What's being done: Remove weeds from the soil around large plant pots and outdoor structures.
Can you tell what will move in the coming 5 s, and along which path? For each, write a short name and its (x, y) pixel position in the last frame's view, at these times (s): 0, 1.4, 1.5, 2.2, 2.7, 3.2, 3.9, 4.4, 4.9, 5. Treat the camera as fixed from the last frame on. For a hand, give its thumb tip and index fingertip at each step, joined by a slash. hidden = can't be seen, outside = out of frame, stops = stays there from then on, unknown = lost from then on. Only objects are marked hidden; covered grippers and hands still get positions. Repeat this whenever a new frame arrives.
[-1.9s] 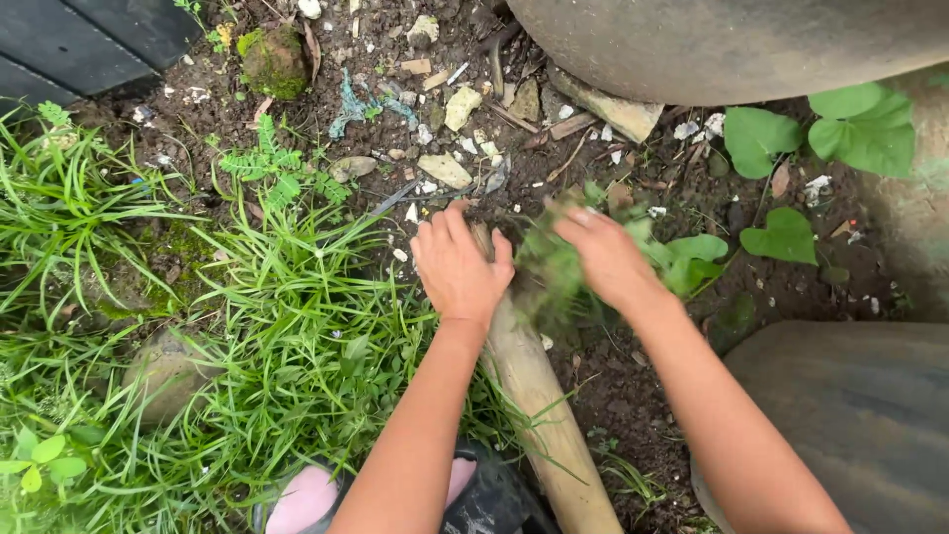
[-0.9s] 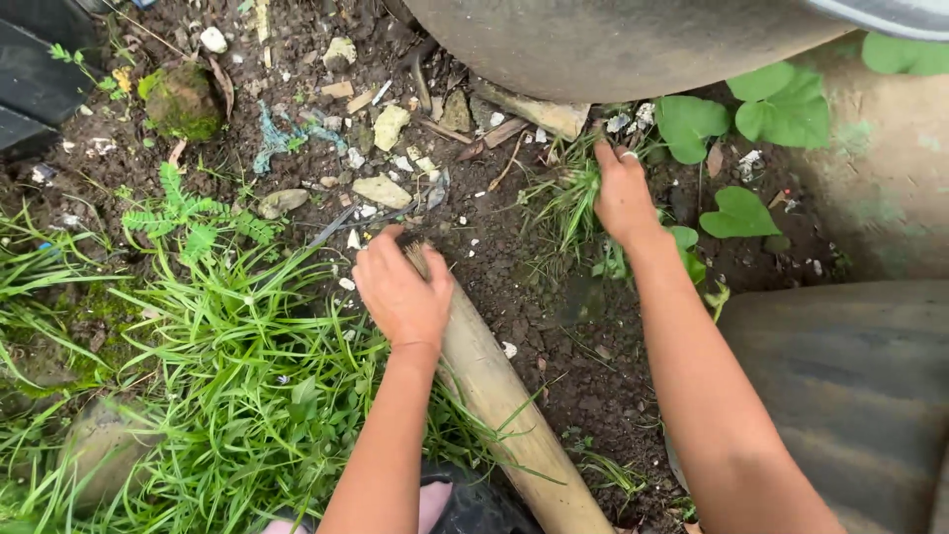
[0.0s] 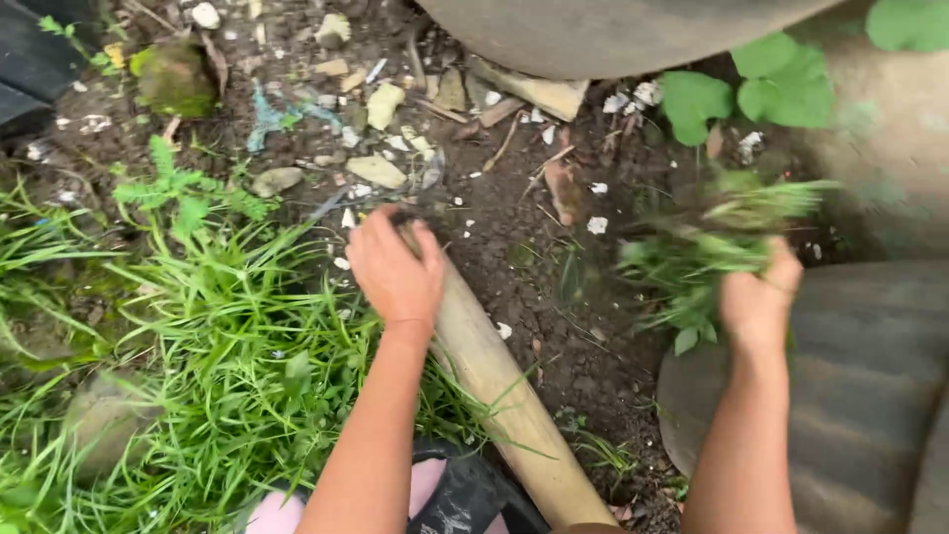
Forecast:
bunch of grassy weeds: (712, 252) (624, 485) (628, 482) (736, 512) (732, 528) outside outside outside outside outside
left hand: (419, 225)/(393, 211) (491, 280)/(463, 254) (489, 281)/(465, 265) (447, 250)/(425, 241) (427, 220)/(393, 218) (615, 377)/(618, 359) outside outside outside (663, 533)/(669, 514)
right hand: (735, 248)/(734, 233) (670, 510)/(670, 486) (671, 518)/(667, 506) outside outside outside outside outside outside outside

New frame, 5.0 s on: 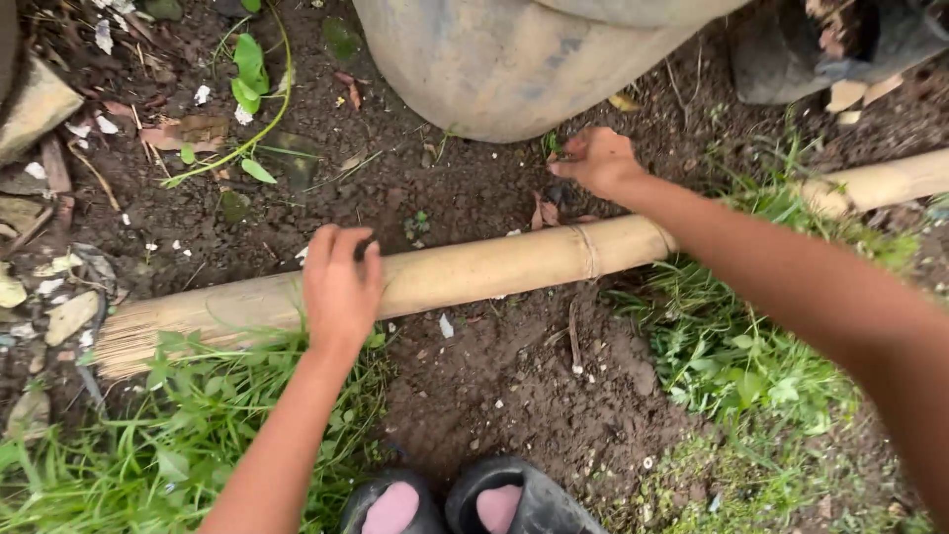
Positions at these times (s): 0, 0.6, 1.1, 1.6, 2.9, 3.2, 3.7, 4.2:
left hand: (373, 249)/(367, 237) (345, 252)/(345, 245) (345, 263)/(342, 247) (342, 265)/(339, 251) (343, 266)/(337, 254) (342, 271)/(337, 254) (334, 300)/(292, 268) (402, 342)/(397, 272)
right hand: (554, 179)/(571, 164) (547, 166)/(552, 172) (445, 154)/(431, 140) (466, 165)/(461, 147) (429, 198)/(417, 202) (532, 188)/(532, 176) (714, 296)/(730, 264) (544, 227)/(551, 234)

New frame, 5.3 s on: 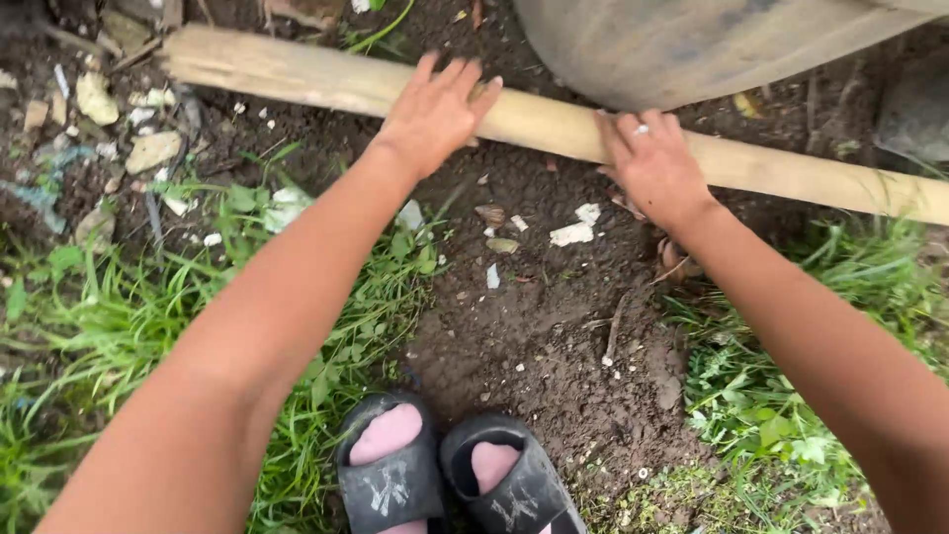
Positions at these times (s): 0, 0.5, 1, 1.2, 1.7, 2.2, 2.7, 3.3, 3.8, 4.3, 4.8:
bamboo pole: (556, 128) (516, 140) stops
bunch of leafy weeds and grass with roots: hidden hidden hidden hidden (335, 261) (348, 256) (333, 283) (360, 290) (397, 291) (431, 304) (532, 166)
left hand: (470, 140)/(497, 75) (373, 338)/(380, 295) (379, 297)/(368, 287) (387, 327)/(376, 312) (394, 335)/(367, 311) (375, 317)/(342, 293) (394, 347)/(368, 322) (466, 423)/(435, 313) (323, 363)/(340, 343) (235, 301)/(246, 284) (285, 298)/(290, 281)
right hand: (602, 171)/(603, 113) (475, 220)/(476, 208) (353, 260)/(400, 245) (359, 240)/(332, 212) (372, 267)/(362, 255) (357, 247)/(350, 239) (342, 235)/(384, 235) (374, 278)/(384, 271) (385, 259)/(396, 256) (415, 268)/(423, 259) (518, 87)/(514, 83)

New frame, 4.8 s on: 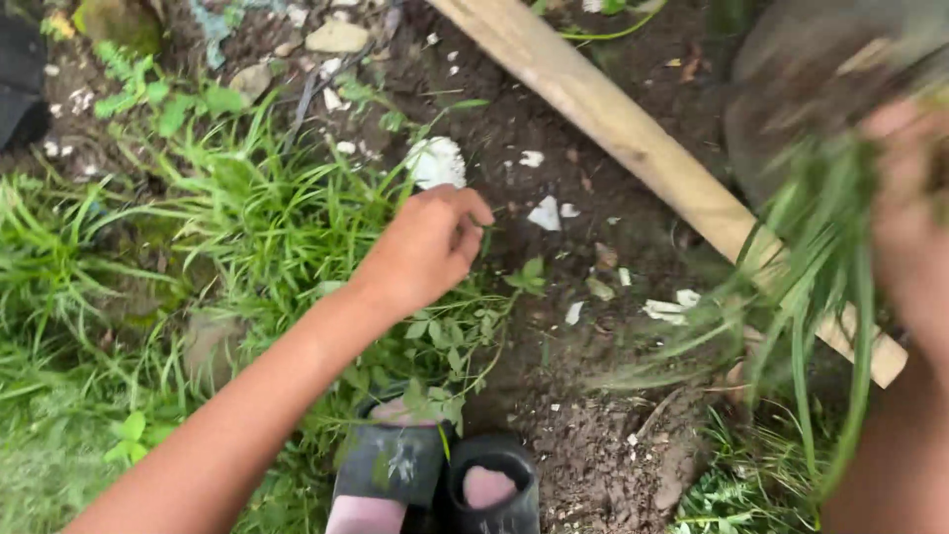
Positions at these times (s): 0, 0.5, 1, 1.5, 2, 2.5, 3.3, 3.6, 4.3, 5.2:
bunch of leafy weeds and grass with roots: (808, 237) (698, 159) (676, 182) (542, 230) (500, 261) (545, 195) (533, 160) (705, 114) (672, 144) (575, 392)
flat white stone: (436, 163) (436, 163) (436, 163) (436, 163) (436, 163) (388, 122) hidden hidden hidden hidden
left hand: (469, 233)/(481, 221) (504, 232)/(509, 221) (425, 174)/(450, 153) (487, 206)/(442, 209) (456, 237)/(453, 215) (403, 170)/(356, 93) (401, 172)/(397, 171) (418, 201)/(394, 181) (490, 200)/(499, 178) (570, 367)/(556, 354)
right hand: (831, 162)/(819, 156) (750, 79)/(754, 99) (673, 138)/(685, 131) (532, 150)/(520, 159) (463, 208)/(478, 211) (540, 208)/(529, 196) (494, 173)/(476, 158) (722, 84)/(707, 89) (681, 163)/(689, 152) (533, 306)/(540, 323)

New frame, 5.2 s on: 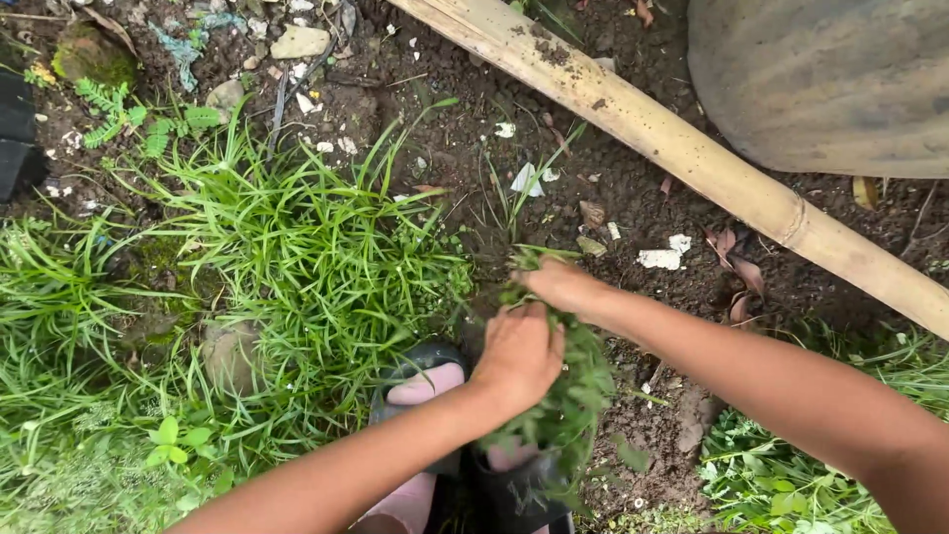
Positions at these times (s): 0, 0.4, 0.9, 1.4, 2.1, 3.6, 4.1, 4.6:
bunch of leafy weeds and grass with roots: (564, 356) (670, 306) (770, 253) (460, 224) (469, 268) (516, 145) (438, 179) (392, 189)
left hand: (550, 331)/(537, 321) (464, 231)/(475, 212) (459, 283)/(447, 234) (352, 226)/(338, 208) (404, 244)/(383, 218) (196, 120)/(200, 112) (278, 192)/(260, 178) (283, 211)/(275, 187)
right hand: (514, 279)/(526, 295) (633, 215)/(624, 220) (750, 131)/(754, 124) (397, 149)/(402, 149) (384, 199)/(407, 195) (435, 84)/(447, 64) (349, 137)/(369, 109) (313, 148)/(336, 128)

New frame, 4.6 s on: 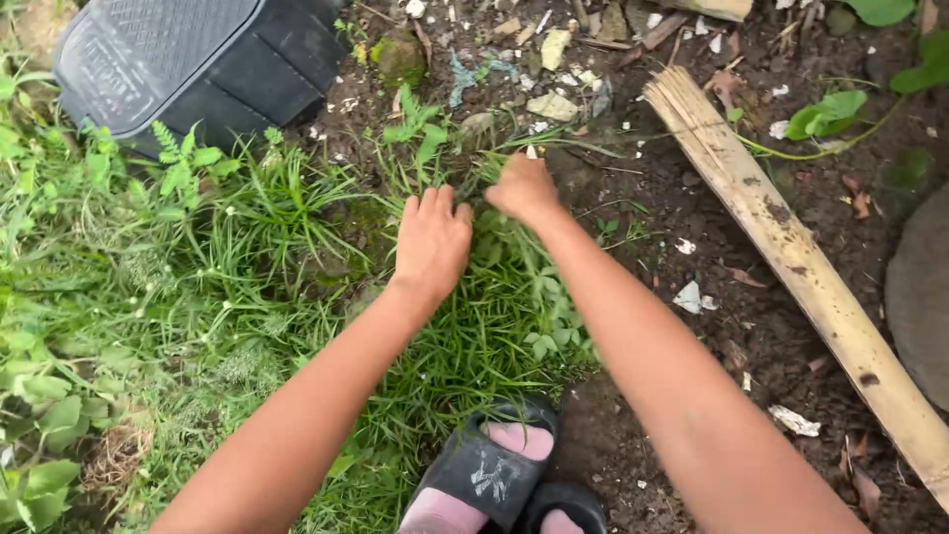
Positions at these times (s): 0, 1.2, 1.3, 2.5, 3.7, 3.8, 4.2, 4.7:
bunch of leafy weeds and grass with roots: (534, 252) (576, 267) (562, 256) (529, 309) (529, 346) (556, 357) (771, 164) (587, 219)
left hand: (453, 239)/(456, 218) (423, 195)/(411, 183) (467, 213)/(454, 184) (445, 263)/(440, 240) (484, 333)/(481, 300) (516, 342)/(513, 307) (394, 190)/(389, 179) (491, 235)/(494, 219)
right hand: (489, 194)/(512, 184) (550, 182)/(561, 176) (556, 143)/(559, 150) (471, 223)/(525, 233) (496, 281)/(516, 270) (532, 275)/(545, 267) (905, 9)/(845, 48) (570, 180)/(598, 186)

